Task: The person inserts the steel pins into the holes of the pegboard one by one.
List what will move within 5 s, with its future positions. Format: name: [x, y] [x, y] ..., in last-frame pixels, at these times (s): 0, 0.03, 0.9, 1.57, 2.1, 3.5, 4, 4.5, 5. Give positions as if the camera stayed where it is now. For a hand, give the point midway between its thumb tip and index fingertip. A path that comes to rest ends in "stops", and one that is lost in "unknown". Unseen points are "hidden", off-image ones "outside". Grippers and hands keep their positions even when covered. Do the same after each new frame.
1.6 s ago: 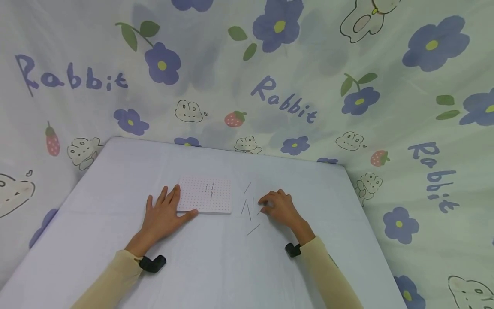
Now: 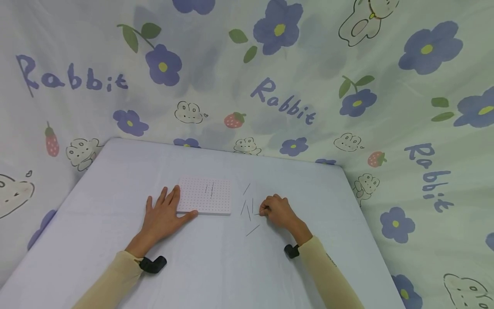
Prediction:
thin steel pin: [259, 215] [259, 215] [252, 180] [226, 186] [218, 193] [214, 197] stops
right hand: [253, 215] [253, 215] [245, 184] [217, 183] [210, 190] [206, 197] [206, 197] [215, 195] [237, 209]

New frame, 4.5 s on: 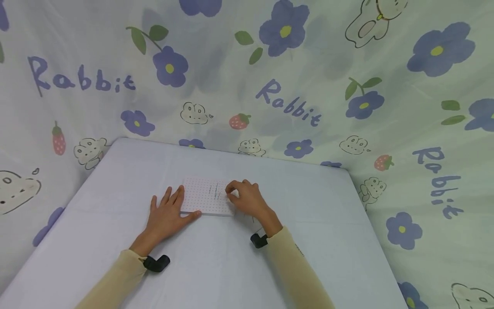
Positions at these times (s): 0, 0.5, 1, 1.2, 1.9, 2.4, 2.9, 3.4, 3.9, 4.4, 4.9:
thin steel pin: [256, 232] [256, 232] [256, 232] [255, 232] [256, 236] [257, 238] [256, 238] [259, 235] [249, 214] [237, 200] [228, 198]
right hand: [218, 195] [241, 210] [247, 231] [248, 234] [249, 237] [250, 240] [251, 240] [253, 234] [242, 217] [230, 202] [221, 196]

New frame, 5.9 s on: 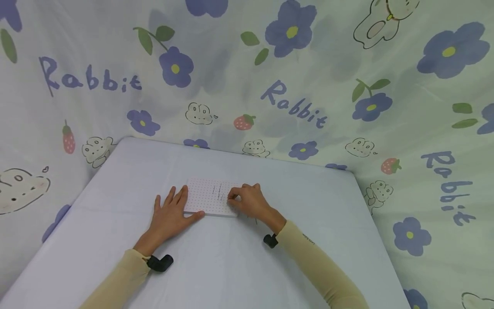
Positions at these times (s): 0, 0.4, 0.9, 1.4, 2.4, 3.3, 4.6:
thin steel pin: [259, 208] [259, 208] [259, 208] [261, 210] [264, 208] [251, 190] [233, 192]
right hand: [220, 203] [233, 197] [249, 206] [253, 212] [257, 209] [244, 195] [225, 192]

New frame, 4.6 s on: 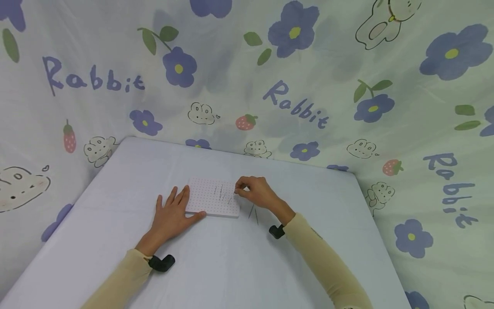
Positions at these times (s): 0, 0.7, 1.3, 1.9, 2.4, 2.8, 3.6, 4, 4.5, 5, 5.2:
right hand: [227, 192] [223, 193] [223, 194] [223, 194] [233, 190] [246, 197] [248, 216] [249, 217] [251, 220] stops

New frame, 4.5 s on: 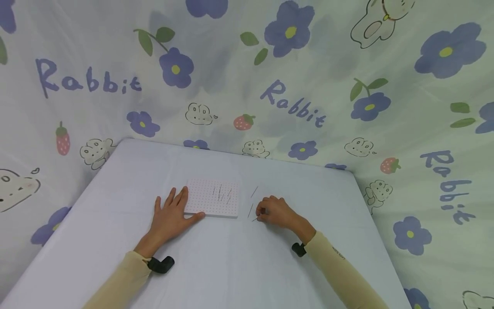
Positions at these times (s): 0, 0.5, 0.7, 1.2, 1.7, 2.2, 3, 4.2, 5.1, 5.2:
thin steel pin: [257, 217] [256, 219] [256, 219] [256, 219] [251, 218] [248, 212] [238, 184] [232, 184] stops
right hand: [250, 220] [250, 221] [251, 222] [251, 220] [244, 220] [241, 215] [230, 186] [224, 183] stops

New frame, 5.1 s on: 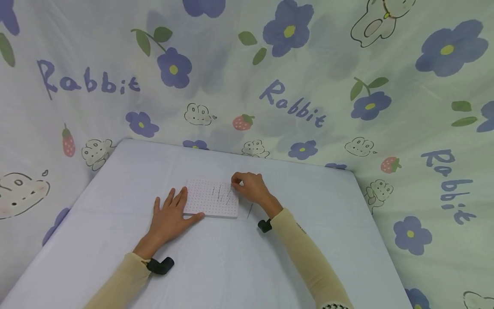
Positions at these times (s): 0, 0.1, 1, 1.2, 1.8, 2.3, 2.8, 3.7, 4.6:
right hand: [223, 185] [223, 185] [237, 192] [241, 202] [243, 211] [245, 215] [247, 217] [249, 218] [245, 214]

